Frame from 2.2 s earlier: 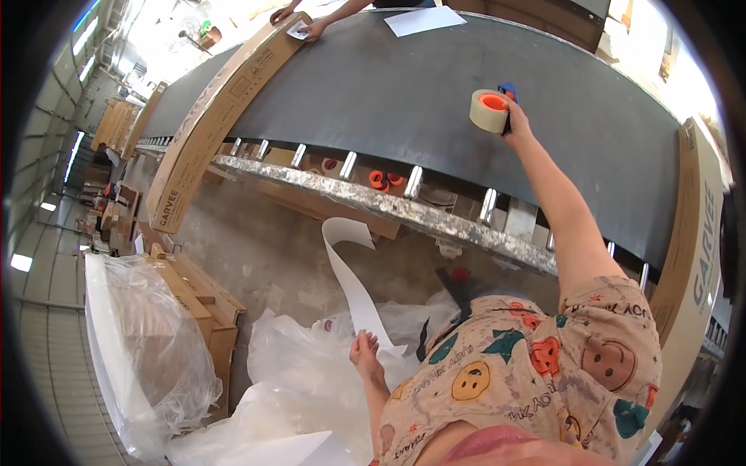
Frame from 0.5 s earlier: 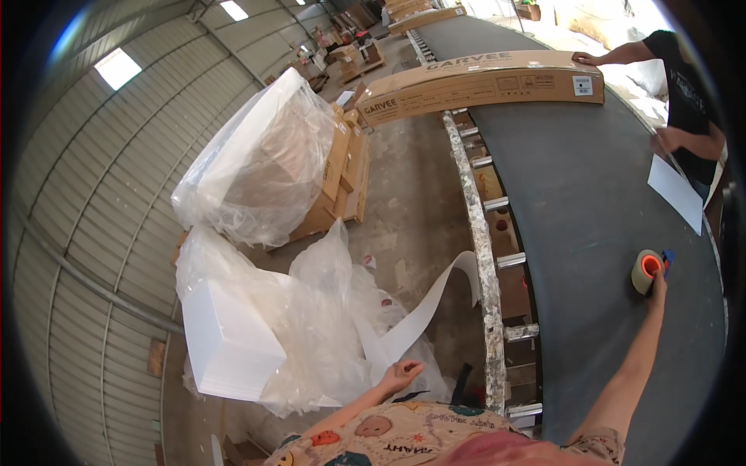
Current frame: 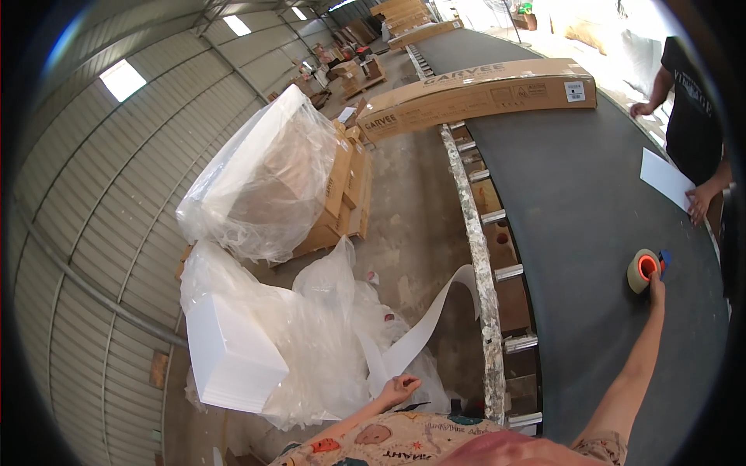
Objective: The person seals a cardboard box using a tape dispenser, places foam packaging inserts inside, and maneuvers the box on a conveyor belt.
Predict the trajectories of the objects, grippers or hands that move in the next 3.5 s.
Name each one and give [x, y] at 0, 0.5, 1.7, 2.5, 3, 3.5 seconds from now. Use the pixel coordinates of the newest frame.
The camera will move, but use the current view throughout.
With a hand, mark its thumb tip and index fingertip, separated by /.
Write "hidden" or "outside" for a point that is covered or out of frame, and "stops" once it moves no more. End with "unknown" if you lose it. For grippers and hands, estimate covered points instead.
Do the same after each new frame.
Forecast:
blue-orange tape dispenser with yellowish roll: [646, 268] [644, 262] [640, 257] [463, 266] [448, 280] [406, 276]
left hand: [420, 382]/[416, 380] [421, 384]/[416, 381] [419, 391]/[415, 387] [470, 308]/[464, 288] [448, 303]/[445, 293] [414, 302]/[404, 292]
right hand: [653, 272]/[649, 278] [650, 263]/[648, 271] [645, 257]/[642, 268] [479, 273]/[480, 274] [455, 286]/[459, 290] [428, 283]/[425, 282]

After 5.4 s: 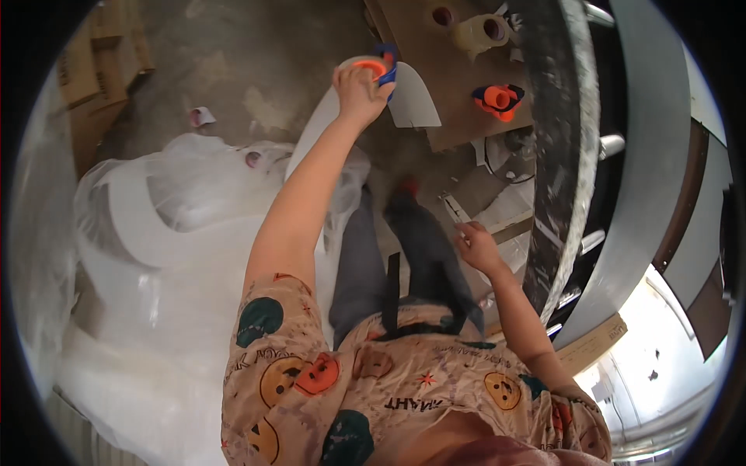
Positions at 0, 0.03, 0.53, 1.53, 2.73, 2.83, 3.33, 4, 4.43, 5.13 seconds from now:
blue-orange tape dispenser with yellowish roll: [372, 69] [375, 68] [435, 56] [432, 64] stops
blue-orange tape dispenser: [498, 100] [498, 100] [498, 100] [428, 117] [313, 144] [338, 144] [356, 145] [355, 125] [364, 131] [362, 152]
left hand: [389, 94]/[371, 84] [396, 87]/[379, 75] [439, 66]/[431, 63] [434, 122]/[413, 99] [315, 141]/[330, 128] [329, 142]/[338, 135] [348, 153]/[341, 134] [348, 142]/[345, 111] [354, 145]/[355, 110] [359, 158]/[350, 142]
right hand: [460, 236]/[460, 225] [458, 233]/[457, 222] [458, 172]/[459, 171] [447, 130]/[450, 130] [423, 111]/[426, 107] [448, 94]/[452, 93] [449, 46]/[454, 41] [414, 75]/[411, 73] [384, 156]/[378, 138] [410, 96]/[409, 90]

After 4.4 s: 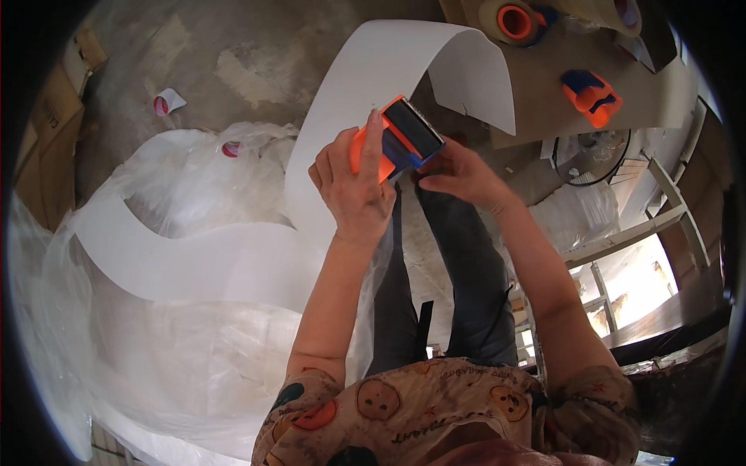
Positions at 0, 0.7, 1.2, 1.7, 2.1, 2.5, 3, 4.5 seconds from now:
blue-orange tape dispenser: [396, 140] [395, 172] [361, 189] [372, 245] [222, 124] [166, 126] [94, 65] hidden
left hand: [377, 175]/[379, 116] [386, 183]/[371, 149] [362, 198]/[342, 173] [371, 246]/[352, 207] [233, 143]/[226, 100] [174, 141]/[177, 121] [102, 86]/[117, 61] unknown
right hand: [428, 181]/[419, 144] [484, 77]/[478, 61] outside outside unknown

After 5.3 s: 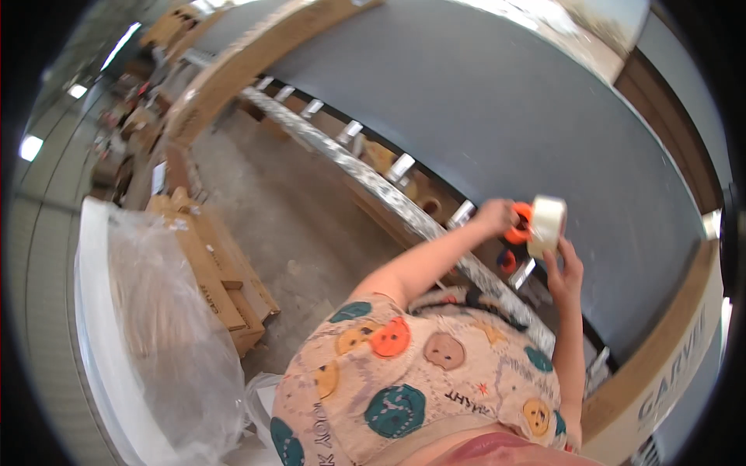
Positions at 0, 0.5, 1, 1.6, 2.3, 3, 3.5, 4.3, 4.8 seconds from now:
blue-orange tape dispenser: [520, 223] [518, 221] [514, 198] [514, 198] [514, 198] [508, 179] [512, 175] [521, 368] [500, 461]
roll of clear packing tape: [547, 226] [550, 225] [538, 222] [521, 219] [506, 187] [500, 185] [503, 183] [495, 401] outside
left hand: [514, 218]/[512, 212] [512, 223]/[511, 204] [518, 224]/[510, 217] [497, 186]/[490, 188] [483, 157]/[477, 161] [481, 163]/[475, 167] [488, 170]/[478, 171] [528, 330]/[526, 324] outside
right hand: [547, 251]/[554, 235] [552, 245]/[557, 229] [535, 236]/[541, 220] [519, 235]/[523, 219] [474, 196]/[487, 193] [483, 212]/[481, 193] [511, 193]/[527, 170] [489, 405]/[515, 365] outside/[506, 461]

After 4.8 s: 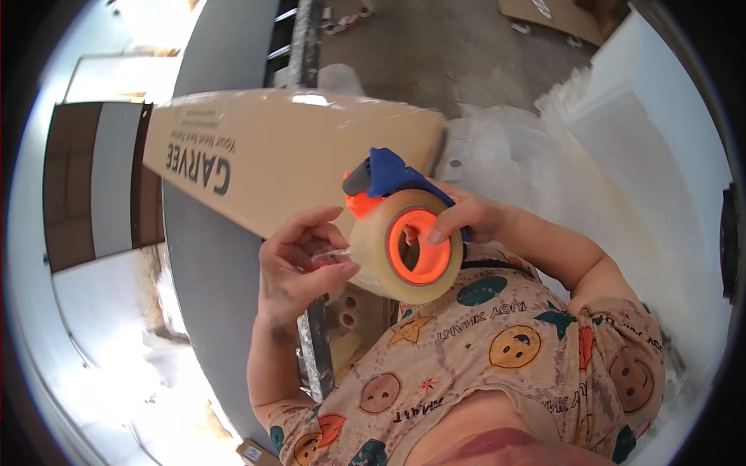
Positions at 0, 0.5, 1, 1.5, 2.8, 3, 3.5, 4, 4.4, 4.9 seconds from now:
blue-orange tape dispenser: [400, 210] [435, 92] outside outside outside outside outside hidden outside outside
roll of clear packing tape: [407, 246] [425, 104] outside outside outside outside outside hidden hidden hidden
left hand: [338, 271]/[329, 218] [364, 86]/[360, 87] outside outside outside outside outside outside outside outside
right hand: [426, 238]/[385, 212] [464, 97]/[407, 97] outside outside outside outside outside unknown

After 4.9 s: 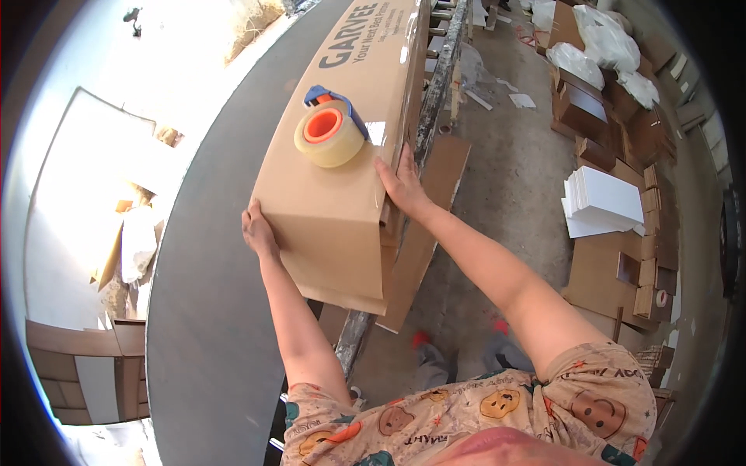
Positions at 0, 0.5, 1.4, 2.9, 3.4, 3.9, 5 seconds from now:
blue-orange tape dispenser: [330, 113] [330, 113] hidden [441, 136] [590, 261] [495, 248] [481, 415]
roll of clear packing tape: [329, 134] [329, 134] [329, 134] [456, 161] [572, 282] [519, 266] [494, 430]
long GARVEE cardboard box: [344, 146] [417, 169] [444, 209] [415, 153] [431, 174] [426, 170] [429, 202]
left hand: [253, 201]/[258, 206] [382, 232]/[360, 242] [452, 259]/[454, 216] [469, 290]/[460, 237] [462, 290]/[464, 238] [467, 306]/[465, 283] [449, 337]/[452, 323]
right hand: [376, 163]/[406, 147] [496, 160]/[495, 125] [527, 277]/[526, 268] [466, 155]/[473, 151] [595, 270]/[584, 261] [479, 273]/[504, 237] [481, 416]/[496, 393]

